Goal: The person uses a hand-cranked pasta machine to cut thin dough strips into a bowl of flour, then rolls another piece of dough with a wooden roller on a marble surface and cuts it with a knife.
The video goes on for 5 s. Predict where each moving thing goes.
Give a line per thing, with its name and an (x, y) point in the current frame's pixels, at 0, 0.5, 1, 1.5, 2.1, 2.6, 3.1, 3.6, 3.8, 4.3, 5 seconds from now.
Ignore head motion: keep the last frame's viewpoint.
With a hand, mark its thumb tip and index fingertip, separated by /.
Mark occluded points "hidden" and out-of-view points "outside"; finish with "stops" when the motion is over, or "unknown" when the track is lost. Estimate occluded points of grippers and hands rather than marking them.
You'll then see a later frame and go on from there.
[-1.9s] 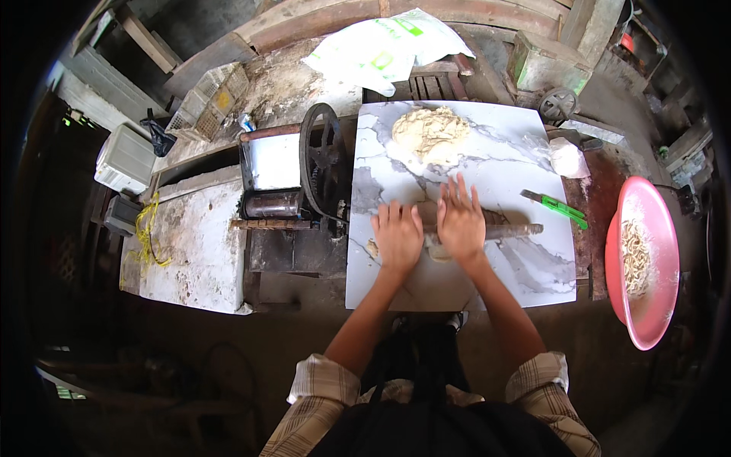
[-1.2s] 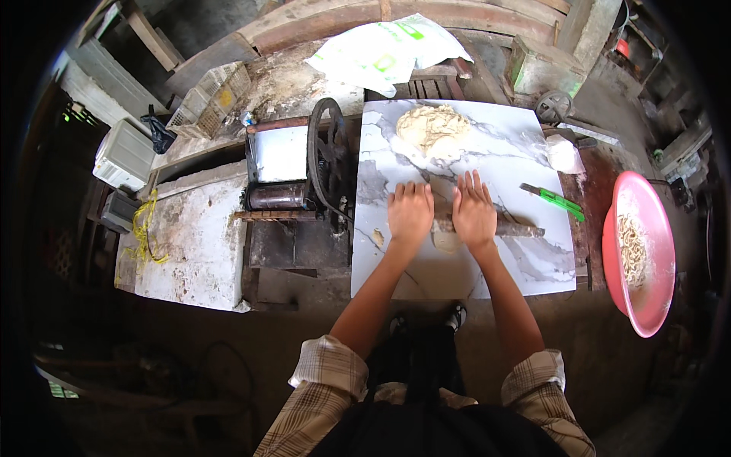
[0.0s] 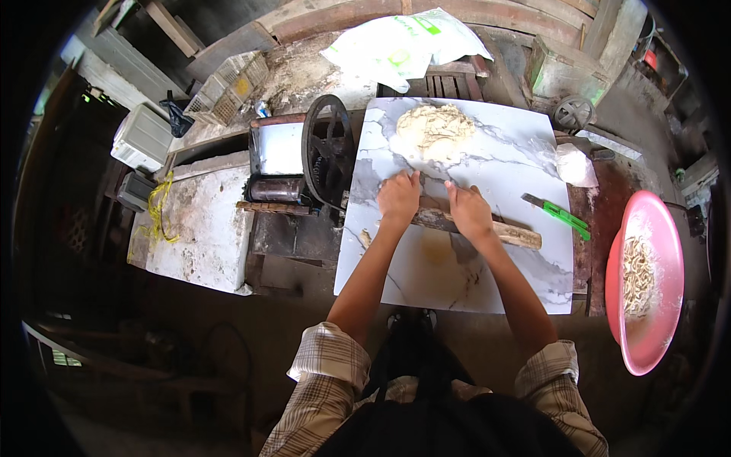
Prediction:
wooden rolling pin: (461, 224) (460, 224) (459, 228) (459, 234) (461, 246) (459, 219) (456, 219) (458, 223) (458, 223) (459, 259) (456, 232)
left hand: (418, 177)/(408, 187) (409, 183)/(399, 185) (407, 193)/(398, 192) (415, 208)/(408, 209) (419, 237)/(412, 236) (411, 181)/(404, 186) (405, 186)/(397, 189) (408, 201)/(403, 203) (409, 200)/(403, 203) (417, 262)/(408, 252) (408, 202)/(401, 186)
right hand: (446, 187)/(454, 201) (437, 194)/(449, 174) (433, 197)/(447, 173) (434, 214)/(443, 189) (446, 256)/(455, 215) (443, 189)/(453, 199) (445, 196)/(450, 196) (441, 204)/(444, 182) (438, 206)/(442, 182) (456, 273)/(455, 247) (444, 195)/(450, 172)

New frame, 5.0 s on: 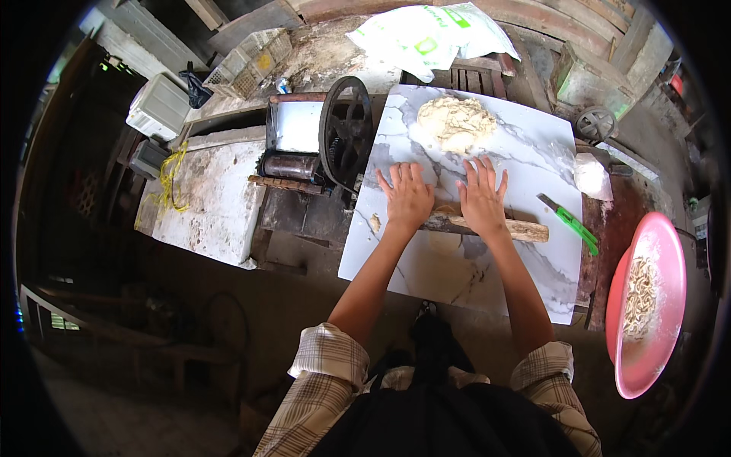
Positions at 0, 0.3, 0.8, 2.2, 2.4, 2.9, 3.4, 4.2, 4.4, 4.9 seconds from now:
wooden rolling pin: (466, 225) (465, 244) (464, 247) (467, 225) (465, 240) (465, 230) (464, 225) (465, 243) (467, 210) (467, 216)
left hand: (422, 189)/(417, 173) (419, 224)/(412, 194) (420, 225)/(406, 192) (432, 175)/(411, 150) (430, 210)/(408, 182) (431, 191)/(407, 165) (429, 186)/(406, 162) (432, 222)/(410, 192) (432, 168)/(408, 145) (436, 176)/(413, 149)
right hand: (458, 186)/(466, 164) (451, 221)/(457, 190) (444, 224)/(455, 189) (448, 182)/(469, 148) (443, 218)/(466, 182) (444, 197)/(464, 163) (447, 191)/(463, 162) (444, 231)/(460, 199) (447, 169)/(465, 143) (457, 181)/(479, 154)

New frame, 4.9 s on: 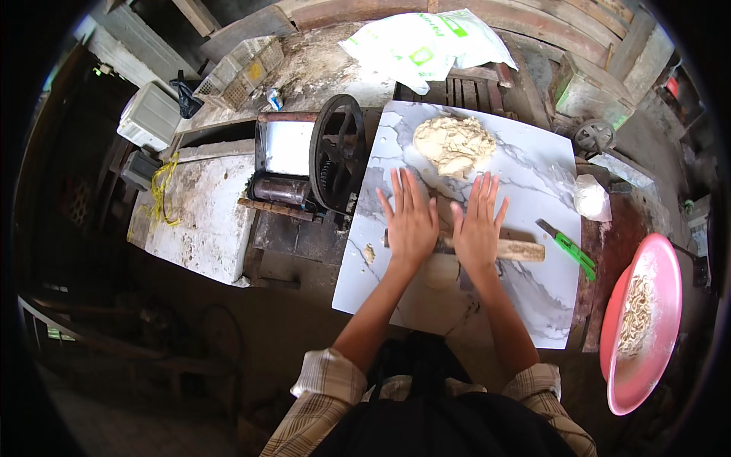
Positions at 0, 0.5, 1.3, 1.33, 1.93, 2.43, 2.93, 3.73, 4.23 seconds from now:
wooden rolling pin: (464, 244) (457, 254) (454, 294) (455, 295) (446, 299) (449, 296) (458, 289) (454, 292) (452, 291)
left hand: (432, 202)/(408, 173) (421, 227)/(415, 230) (473, 240)/(481, 227) (472, 238)/(479, 223) (457, 244)/(464, 231) (457, 244)/(469, 225) (479, 232)/(485, 218) (463, 242)/(472, 228) (446, 250)/(446, 243)
right hand: (453, 207)/(478, 179) (466, 238)/(473, 243) (462, 282)/(490, 270) (460, 281)/(489, 269) (442, 284)/(477, 273) (446, 280)/(483, 268) (466, 266)/(501, 256) (452, 266)/(487, 258) (441, 267)/(475, 259)

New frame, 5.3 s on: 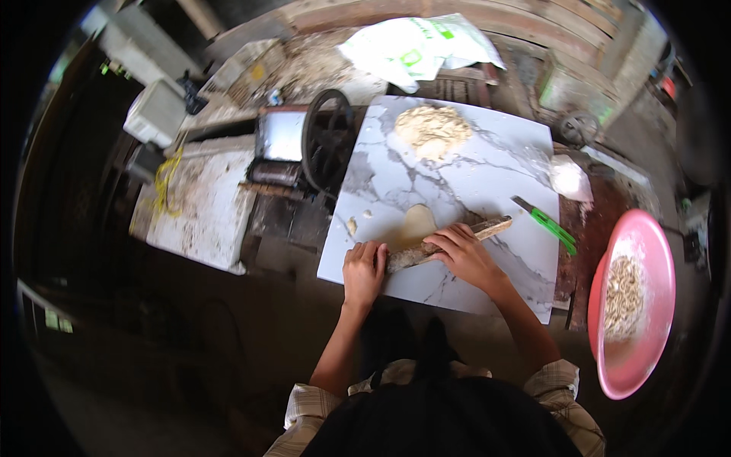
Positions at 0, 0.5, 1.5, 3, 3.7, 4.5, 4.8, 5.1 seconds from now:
wooden rolling pin: (434, 248) (428, 233) (430, 239) (437, 248) (456, 216) (449, 230) (454, 215) (449, 247)
small flattened dough piece: (415, 231) (406, 235) (418, 231) (422, 232) (424, 245) (423, 238) (425, 241) (422, 232)
left hand: (383, 246)/(380, 253) (384, 210)/(372, 203) (405, 229)/(378, 200) (407, 250)/(400, 237) (419, 171)/(417, 158) (415, 202)/(396, 173) (419, 174)/(396, 149) (416, 239)/(400, 209)
right hand: (434, 257)/(430, 240) (404, 215)/(415, 183) (418, 236)/(433, 199) (445, 263)/(445, 235) (434, 172)/(455, 151) (433, 212)/(443, 191) (439, 186)/(447, 172) (433, 249)/(442, 224)

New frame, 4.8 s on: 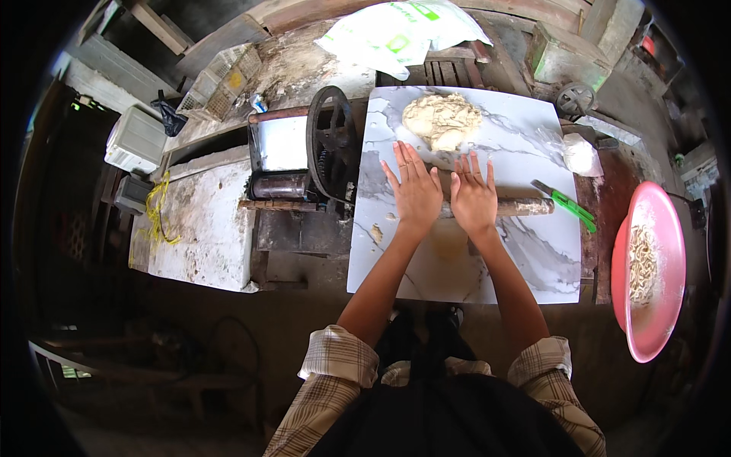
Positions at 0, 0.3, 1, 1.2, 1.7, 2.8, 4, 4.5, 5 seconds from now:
wooden rolling pin: (475, 208) (476, 242) (477, 246) (478, 217) (477, 254) (477, 250) (517, 198) (537, 195) (537, 195)
green utility knife: (565, 203) (565, 203) (565, 203) (565, 203) (565, 203) (565, 203) (564, 207) (565, 206) (495, 218)
left hand: (434, 170)/(408, 146) (441, 238)/(421, 209) (444, 243)/(428, 213) (441, 185)/(420, 157) (450, 273)/(429, 242) (443, 264)/(433, 235) (536, 192)/(540, 175) (533, 196)/(537, 184) (431, 250)/(428, 223)
right hand: (457, 179)/(462, 163) (460, 245)/(465, 219) (463, 249)/(464, 225) (459, 192)/(462, 178) (459, 272)/(465, 245) (457, 268)/(462, 241) (546, 204)/(553, 190) (544, 204)/(548, 196) (483, 222)/(465, 208)

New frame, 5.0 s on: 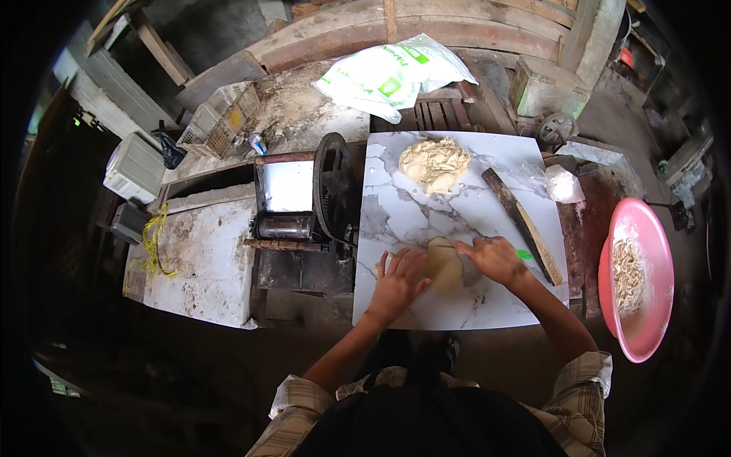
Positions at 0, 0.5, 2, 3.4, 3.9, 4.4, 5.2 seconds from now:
green utility knife: (485, 249) (473, 250) (479, 233) (480, 236) (463, 276) (461, 280) (498, 279)
left hand: (427, 282)/(424, 257) (429, 288)/(428, 257) (431, 240)/(427, 231) (443, 258)/(448, 242) (445, 258)/(452, 241) (445, 257)/(453, 241) (455, 262)/(460, 251)
right hand: (474, 253)/(457, 242) (465, 255)/(451, 245) (467, 236)/(471, 216) (482, 252)/(493, 238) (465, 293)/(469, 260) (463, 301)/(467, 268) (493, 296)/(509, 267)

